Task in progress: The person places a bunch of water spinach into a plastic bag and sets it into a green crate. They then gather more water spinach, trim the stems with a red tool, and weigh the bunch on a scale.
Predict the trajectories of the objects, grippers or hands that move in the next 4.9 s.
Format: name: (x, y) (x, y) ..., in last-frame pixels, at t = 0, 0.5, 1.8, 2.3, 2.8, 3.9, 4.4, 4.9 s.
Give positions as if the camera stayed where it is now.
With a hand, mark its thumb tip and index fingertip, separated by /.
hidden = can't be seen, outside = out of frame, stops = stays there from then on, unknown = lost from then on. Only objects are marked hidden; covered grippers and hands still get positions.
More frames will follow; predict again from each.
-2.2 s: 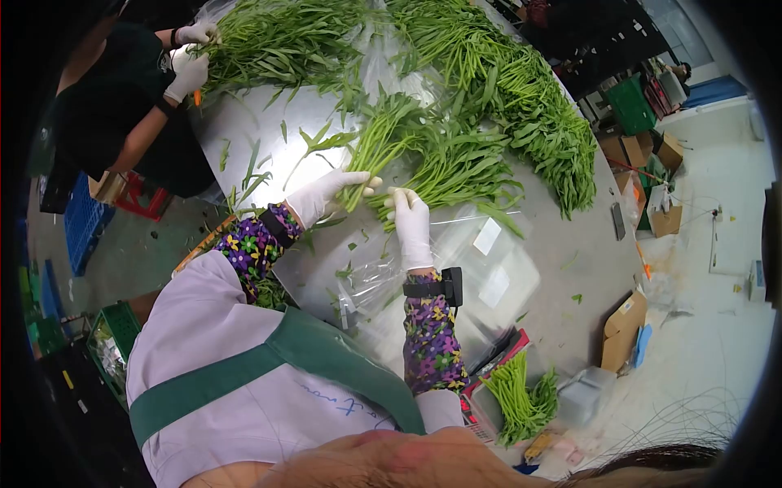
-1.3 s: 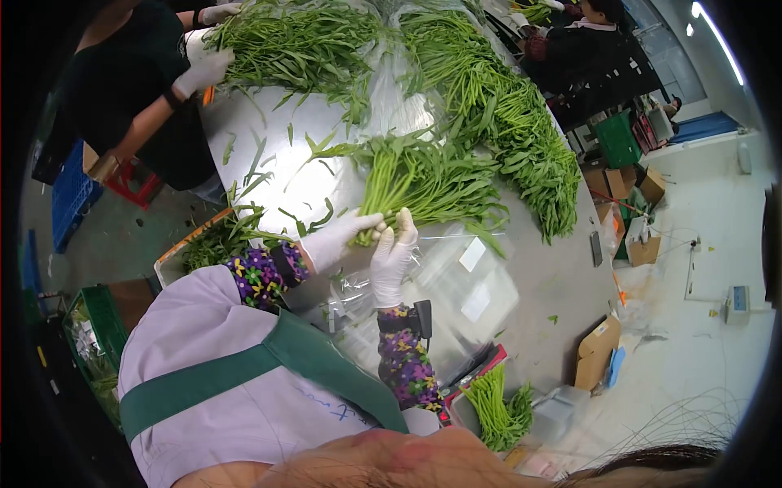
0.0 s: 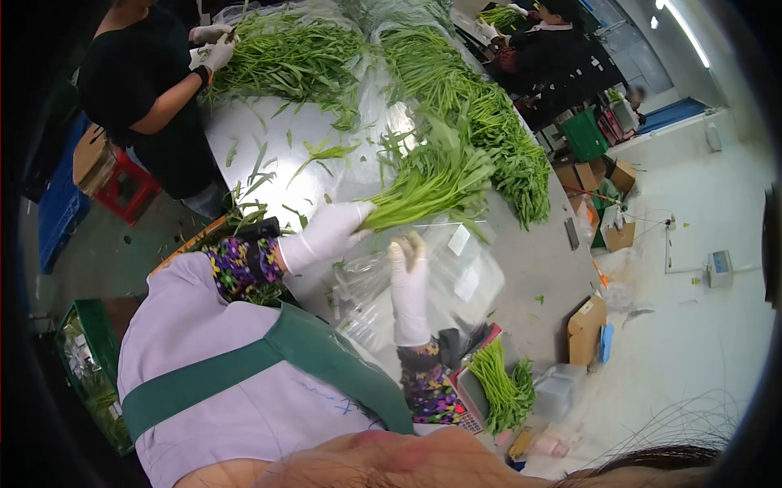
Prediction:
large handful of water spinach: (425, 192) (436, 234) (407, 206) (352, 208) (351, 248) (335, 243) (343, 248) (339, 253)
left hand: (369, 236)/(372, 219) (385, 283)/(387, 257) (384, 248)/(386, 207) (394, 191)/(399, 179) (401, 242)/(409, 225) (379, 229)/(382, 204) (382, 232)/(386, 209) (382, 236)/(392, 212)
right hand: (392, 249)/(405, 233) (429, 235)/(429, 228) (416, 208)/(410, 201) (416, 247)/(405, 235) (402, 232)/(416, 210) (377, 215)/(389, 200) (388, 209)/(396, 204) (445, 180)/(450, 177)

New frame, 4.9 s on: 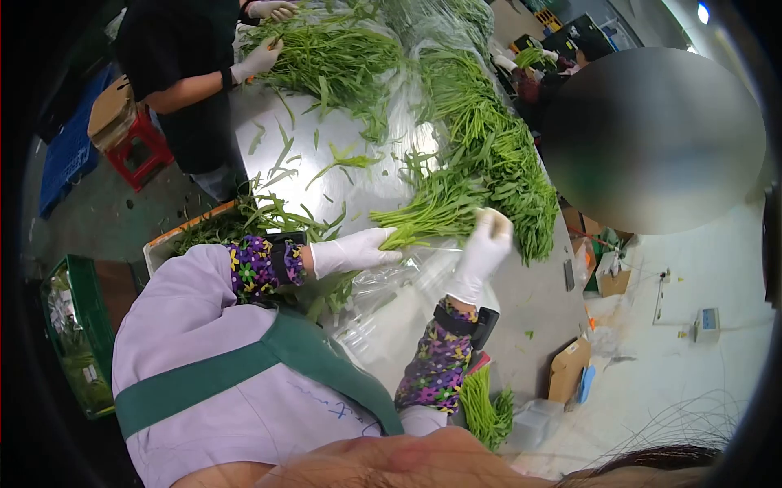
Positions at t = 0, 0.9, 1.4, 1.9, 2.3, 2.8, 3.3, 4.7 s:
large handful of water spinach: (357, 265) (390, 247) (404, 329) (381, 427) (330, 427) (223, 351) (182, 300) (525, 487)
red-handled knife: hidden hidden (514, 471) (488, 442) (485, 460) (463, 400) (225, 276) (474, 459)
left hand: (402, 255)/(414, 234) (448, 227)/(446, 223) (449, 311)/(448, 310) (424, 411)/(423, 401) (374, 416)/(370, 409) (262, 324)/(259, 323) (205, 281)/(204, 271) outside/(548, 477)
right hand: (470, 212)/(475, 210) (357, 251)/(369, 236) (405, 354)/(422, 323) (477, 459)/(486, 460) (475, 456)/(481, 458) (443, 402)/(461, 385) (234, 281)/(242, 277) (516, 468)/(528, 468)

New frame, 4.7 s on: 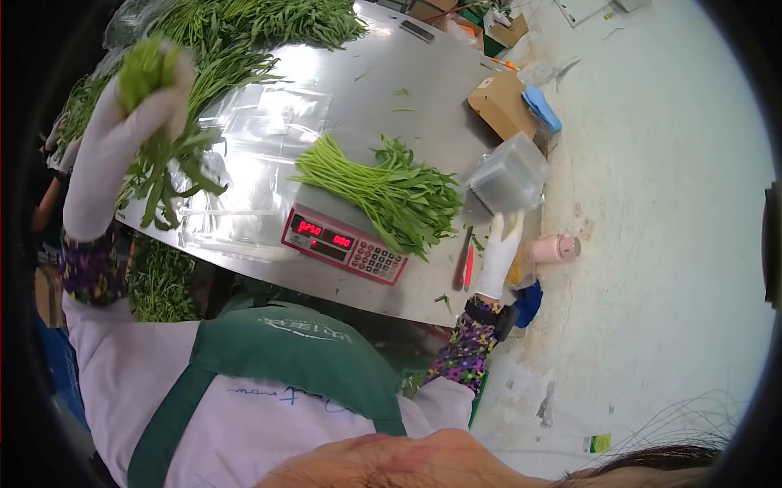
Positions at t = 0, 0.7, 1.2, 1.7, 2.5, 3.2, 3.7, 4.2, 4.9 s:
large handful of water spinach: (161, 128) (373, 162) (369, 178) (375, 186) hidden hidden hidden hidden hidden
small handful of water spinach: hidden hidden hidden hidden hidden hidden (193, 90) (191, 96) (156, 115)
left hand: (173, 97)/(194, 81) (325, 116)/(318, 111) (329, 205)/(360, 155) (317, 182)/(324, 125) (203, 183)/(202, 181) (179, 125)/(178, 126) (188, 114)/(184, 116) (183, 122)/(181, 125) (158, 124)/(168, 118)
right hand: (493, 223)/(520, 215) (364, 175)/(378, 152) (362, 175)/(376, 152) (436, 238)/(448, 225) (366, 211)/(366, 197) (213, 164)/(210, 151) (197, 152)/(195, 142) (199, 155)/(199, 147) (177, 135)/(179, 133)

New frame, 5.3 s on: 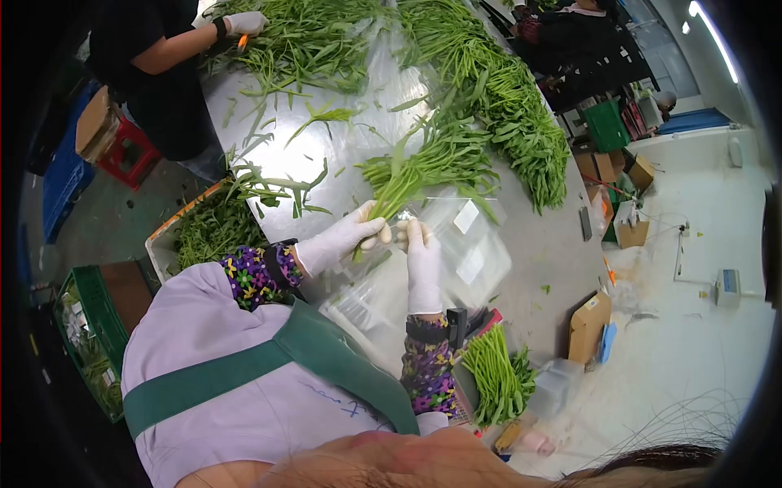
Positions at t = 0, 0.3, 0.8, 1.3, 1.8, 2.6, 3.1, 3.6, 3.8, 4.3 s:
small handful of water spinach: (397, 195) (395, 207) (393, 217) (352, 181) (363, 191) (421, 290) (534, 424) hidden hidden hidden
left hand: (384, 221)/(394, 211) (380, 231)/(383, 226) (377, 239)/(385, 247) (355, 197)/(363, 201) (349, 210)/(358, 217) (374, 295)/(387, 267) (514, 400)/(529, 400) (482, 369)/(494, 358) (458, 368)/(468, 357) (460, 398)/(475, 393)
right hand: (406, 223)/(399, 222) (391, 225)/(388, 224) (386, 225)/(386, 224) (397, 225)/(392, 226) (359, 212)/(356, 207) (407, 284)/(418, 257) (517, 426)/(540, 417) (493, 389)/(519, 378) (501, 403)/(531, 390) (477, 405)/(523, 390)

